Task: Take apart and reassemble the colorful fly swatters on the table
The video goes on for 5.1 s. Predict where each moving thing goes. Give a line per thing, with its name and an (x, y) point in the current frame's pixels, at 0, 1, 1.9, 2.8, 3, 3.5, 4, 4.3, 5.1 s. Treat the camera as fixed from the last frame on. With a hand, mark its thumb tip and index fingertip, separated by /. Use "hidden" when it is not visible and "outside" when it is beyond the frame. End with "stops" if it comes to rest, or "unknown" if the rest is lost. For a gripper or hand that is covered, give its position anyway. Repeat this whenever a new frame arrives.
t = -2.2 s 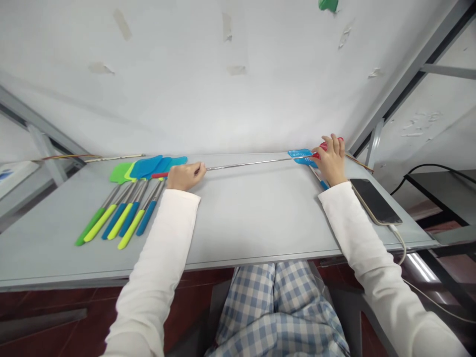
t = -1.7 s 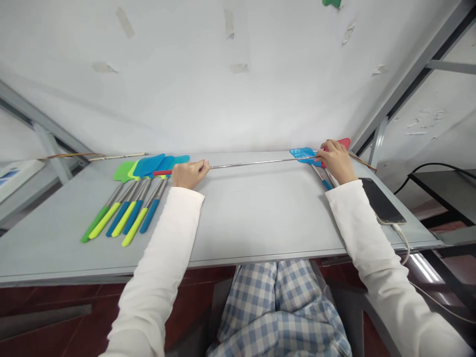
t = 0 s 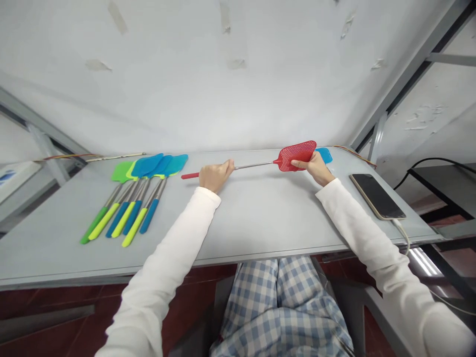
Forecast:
red fly swatter: (259, 165) (214, 128) (276, 164) (303, 168) (305, 169) (305, 171) stops
blue fly swatter: (164, 182) (164, 182) (164, 182) (179, 179) (208, 164) (241, 160) (254, 175) (260, 171) (259, 156)
left hand: (230, 163)/(226, 173) (223, 139)/(235, 153) (226, 170)/(228, 171) (192, 173)/(191, 163) (211, 167)/(214, 157) (241, 166)/(247, 158) (256, 175)/(252, 172) (259, 175)/(258, 170) (221, 165)/(222, 163)
right hand: (291, 162)/(291, 158) (281, 159)/(280, 157) (291, 186)/(295, 188) (317, 182)/(325, 178) (318, 182)/(324, 176) (317, 186)/(320, 180) (269, 172)/(263, 169) (271, 172)/(266, 170) (311, 147)/(304, 147)

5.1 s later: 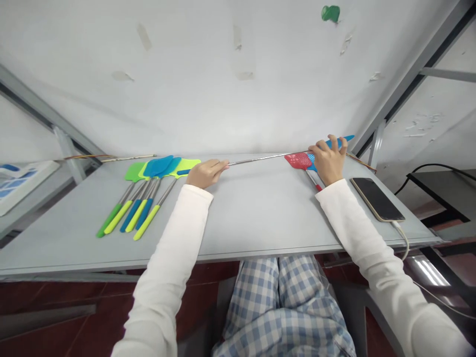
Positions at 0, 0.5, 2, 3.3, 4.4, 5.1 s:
blue fly swatter: (264, 159) (268, 160) (269, 173) (267, 165) (262, 169) (268, 172)
left hand: (227, 167)/(228, 165) (224, 168)/(222, 168) (259, 179)/(252, 179) (247, 172)/(241, 172) (212, 178)/(206, 180) (248, 182)/(241, 181)
right hand: (312, 152)/(306, 151) (320, 153)/(316, 152) (288, 171)/(285, 175) (283, 166)/(280, 165) (335, 157)/(328, 157) (306, 164)/(297, 168)

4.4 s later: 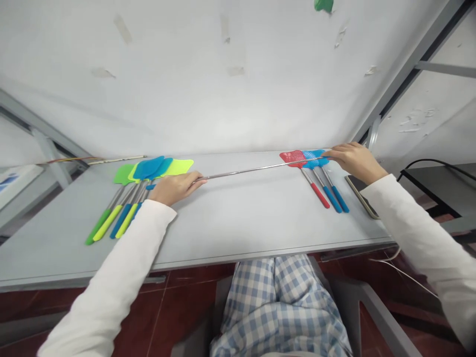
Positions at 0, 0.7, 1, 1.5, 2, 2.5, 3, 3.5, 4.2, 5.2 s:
blue fly swatter: (257, 169) (263, 172) (263, 174) (265, 175) (266, 182) (251, 159) (278, 171) (290, 172) (289, 171) (303, 174)
yellow-green fly swatter: (177, 168) (177, 168) (177, 168) (177, 168) (177, 168) (177, 168) (177, 168) (177, 168) (158, 190) (256, 175)
left hand: (205, 179)/(199, 181) (242, 182)/(236, 181) (249, 182)/(243, 181) (255, 182)/(248, 180) (265, 184)/(257, 182) (255, 162)/(263, 166) (240, 184)/(245, 186) (167, 198)/(157, 190) (163, 199)/(156, 196) (249, 180)/(249, 175)
right hand: (331, 154)/(324, 154) (302, 163)/(292, 167) (299, 168)/(289, 170) (295, 172)/(285, 173) (279, 180)/(274, 180) (267, 184)/(270, 174) (287, 185)/(286, 183) (298, 185)/(300, 181) (296, 178)/(304, 173) (274, 181)/(269, 173)

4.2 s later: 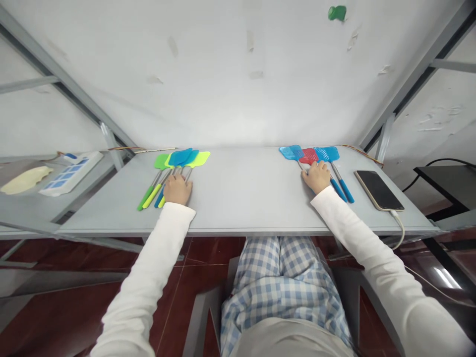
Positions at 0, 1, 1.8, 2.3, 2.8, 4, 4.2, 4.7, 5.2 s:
blue fly swatter: (299, 164) (311, 166) stops
yellow-green fly swatter: (188, 173) (269, 164) (274, 168) (273, 167) (289, 164) (284, 158) (284, 158) (284, 162) (280, 163)
left hand: (191, 181)/(185, 178) (262, 169)/(262, 166) (273, 172)/(269, 172) (260, 172)/(255, 174) (274, 170)/(267, 171) (228, 171)/(222, 174) (229, 169)/(222, 173) (229, 172)/(224, 174) (250, 166)/(243, 169)
right hand: (305, 171)/(313, 167) (284, 171)/(280, 164) (281, 167)/(280, 169) (290, 164)/(291, 167) (282, 166)/(283, 168) (327, 151)/(319, 150) (333, 146)/(325, 141) (338, 155)/(337, 157) (309, 162)/(306, 167)

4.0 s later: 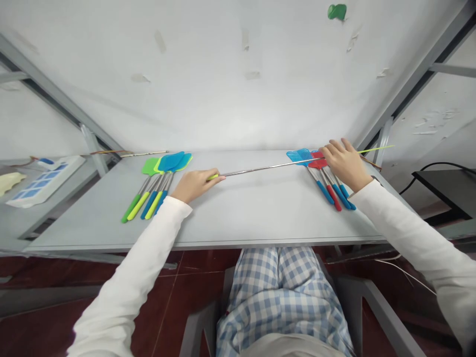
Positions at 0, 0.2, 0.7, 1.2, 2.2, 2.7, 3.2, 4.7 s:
yellow-green fly swatter: (283, 165) (283, 165) (283, 168) (278, 169) (276, 173) (274, 173) (275, 169) (274, 163)
left hand: (224, 178)/(217, 182) (224, 176)/(216, 180) (224, 180)/(218, 181) (247, 173)/(240, 176) (261, 179)/(259, 179) (275, 176)/(269, 175) (239, 182)/(238, 181) (218, 175)/(217, 175)
right hand: (327, 157)/(319, 155) (334, 152)/(325, 146) (337, 160)/(336, 162) (308, 168)/(305, 173) (287, 173)/(279, 172) (279, 171)/(276, 173) (314, 164)/(311, 166) (338, 155)/(339, 154)

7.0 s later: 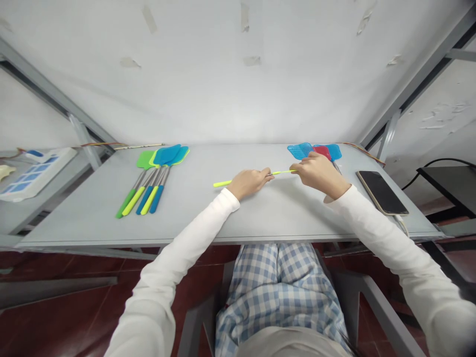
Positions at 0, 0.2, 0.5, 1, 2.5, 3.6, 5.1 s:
yellow-green fly swatter: (275, 173) (270, 156) (270, 159) (291, 165) (303, 161) stops
blue fly swatter: (164, 174) (164, 174) (164, 174) (164, 174) (175, 171) (273, 168) (285, 154)
left hand: (271, 177)/(266, 177) (271, 157)/(269, 166) (271, 150)/(279, 158) (226, 166)/(224, 163) (183, 168)/(174, 166) (274, 171)/(270, 168) (246, 161)/(242, 160)
right hand: (298, 167)/(295, 172) (297, 152)/(292, 137) (277, 178)/(281, 166) (301, 178)/(300, 174) (310, 169)/(313, 166) (281, 167)/(276, 165) (301, 151)/(302, 154)

